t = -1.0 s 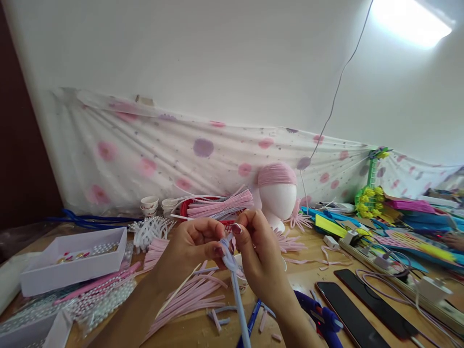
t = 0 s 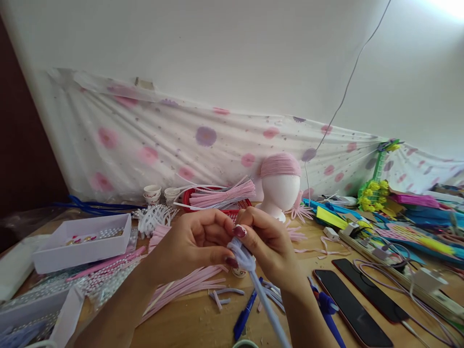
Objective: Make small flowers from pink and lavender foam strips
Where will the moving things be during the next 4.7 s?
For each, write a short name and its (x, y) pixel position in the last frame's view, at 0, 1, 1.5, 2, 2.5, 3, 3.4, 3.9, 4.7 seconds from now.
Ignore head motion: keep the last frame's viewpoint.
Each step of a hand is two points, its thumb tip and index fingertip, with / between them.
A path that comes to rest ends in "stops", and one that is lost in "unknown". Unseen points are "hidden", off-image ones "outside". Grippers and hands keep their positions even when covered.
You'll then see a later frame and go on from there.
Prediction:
knotted lavender foam strip: (249, 265) (232, 232) (236, 226) (250, 254) (241, 253) (225, 231) (223, 234) (216, 233) (193, 203)
left hand: (238, 257)/(236, 237) (229, 236)/(218, 225) (224, 223)/(223, 223) (237, 234)/(236, 238) (243, 239)/(237, 245) (227, 215)/(224, 220) (228, 229)/(220, 222) (221, 227)/(211, 225) (197, 189)/(191, 189)
right hand: (236, 226)/(247, 245) (245, 241)/(238, 245) (240, 232)/(237, 240) (237, 220)/(243, 242) (247, 203)/(257, 225) (246, 211)/(235, 205) (237, 215)/(228, 221) (234, 219)/(226, 227) (192, 259)/(211, 284)

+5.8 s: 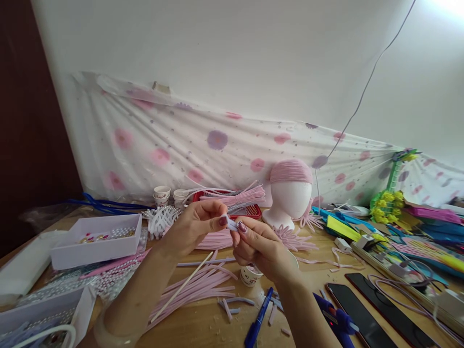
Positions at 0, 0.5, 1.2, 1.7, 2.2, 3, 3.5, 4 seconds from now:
knotted lavender foam strip: (232, 225) (231, 233) (236, 233) (234, 246) (227, 224) (228, 233) (228, 240) (242, 255)
left hand: (232, 218)/(224, 223) (229, 229)/(233, 230) (219, 225)/(219, 222) (230, 227)/(225, 224) (214, 211)/(215, 211) (214, 223)/(219, 223) (205, 226)/(214, 224) (227, 243)/(232, 239)
right hand: (240, 225)/(238, 244) (236, 238)/(236, 255) (254, 237)/(251, 265) (236, 282)/(259, 303) unknown

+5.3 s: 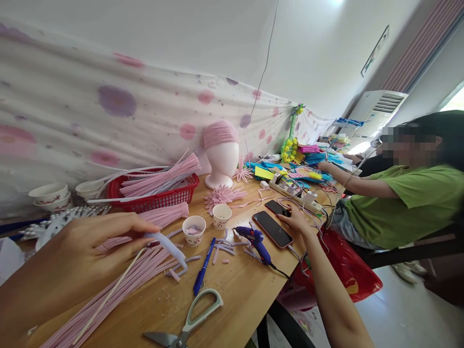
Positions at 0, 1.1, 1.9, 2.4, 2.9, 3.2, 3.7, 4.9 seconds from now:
knotted lavender foam strip: (168, 246) (169, 244) (166, 251) (162, 254) (160, 261) (169, 261) (185, 261) (144, 163)
left hand: (152, 242)/(153, 236) (152, 240)/(157, 234) (150, 240)/(156, 235) (146, 246)/(152, 241) (154, 242)/(167, 238) (173, 252)/(190, 242) (173, 265)/(187, 243) (144, 184)/(125, 161)
right hand: (278, 214)/(282, 205) (275, 213)/(281, 211) (288, 198)/(288, 194) (283, 206)/(281, 202) (307, 205)/(299, 205) (289, 219)/(282, 242) (189, 254)/(191, 274) (155, 180)/(158, 195)

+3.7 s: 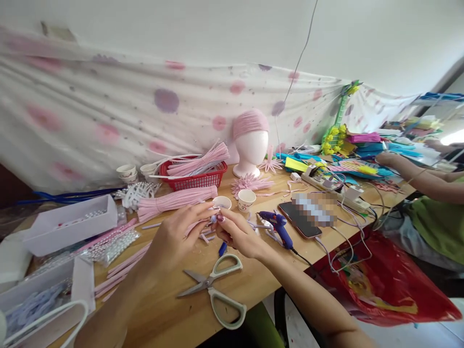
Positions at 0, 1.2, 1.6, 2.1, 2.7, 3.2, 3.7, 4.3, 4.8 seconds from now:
knotted lavender foam strip: (214, 218) (188, 144) (188, 146) (183, 149) (177, 152) (173, 166) (183, 143) (190, 142) (188, 141)
left hand: (206, 219)/(216, 206) (188, 160)/(177, 142) (181, 152)/(174, 145) (180, 159)/(184, 169) (175, 156)/(173, 174) (176, 160)/(166, 181) (175, 157)/(177, 161) (174, 158)/(184, 155) (176, 156)/(185, 153)
right hand: (217, 215)/(218, 230) (195, 158)/(196, 169) (195, 160)/(197, 169) (188, 157)/(194, 174) (181, 161)/(187, 177) (183, 178)/(190, 182) (186, 165)/(191, 172) (191, 163)/(191, 171) (189, 160)/(191, 162)

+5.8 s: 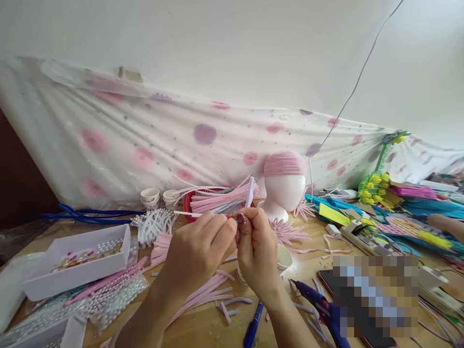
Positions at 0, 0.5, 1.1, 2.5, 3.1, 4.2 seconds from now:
knotted lavender foam strip: (249, 198) (249, 203) (238, 200) (235, 199) (235, 199) (225, 206)
left hand: (231, 230)/(232, 234) (230, 225)/(231, 236) (230, 221)/(231, 234) (224, 214)/(221, 230) (227, 213)/(225, 230) (225, 217)/(218, 236)
right hand: (241, 220)/(236, 224) (240, 220)/(236, 225) (238, 215)/(235, 220) (234, 213)/(233, 220) (236, 211)/(236, 209) (233, 220)/(239, 216)

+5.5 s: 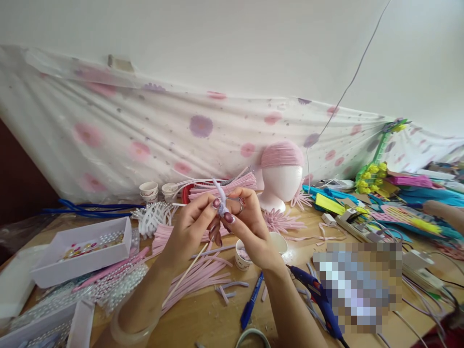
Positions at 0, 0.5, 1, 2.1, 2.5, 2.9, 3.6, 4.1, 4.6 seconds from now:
knotted lavender foam strip: (222, 200) (224, 202) (223, 202) (222, 200) (224, 190) (223, 190) (221, 195) (224, 196) (221, 203)
left hand: (221, 203)/(221, 217) (223, 206)/(223, 221) (221, 206)/(221, 222) (225, 204)/(219, 220) (227, 207)/(224, 211) (222, 208)/(219, 213) (221, 212)/(214, 218) (225, 211)/(221, 218) (223, 218)/(222, 225)
right hand: (228, 218)/(231, 201) (235, 223)/(233, 205) (232, 222)/(232, 203) (225, 223)/(240, 215) (225, 212)/(224, 212) (222, 215)/(222, 217) (222, 219)/(230, 214) (223, 220)/(239, 214) (230, 219)/(243, 209)

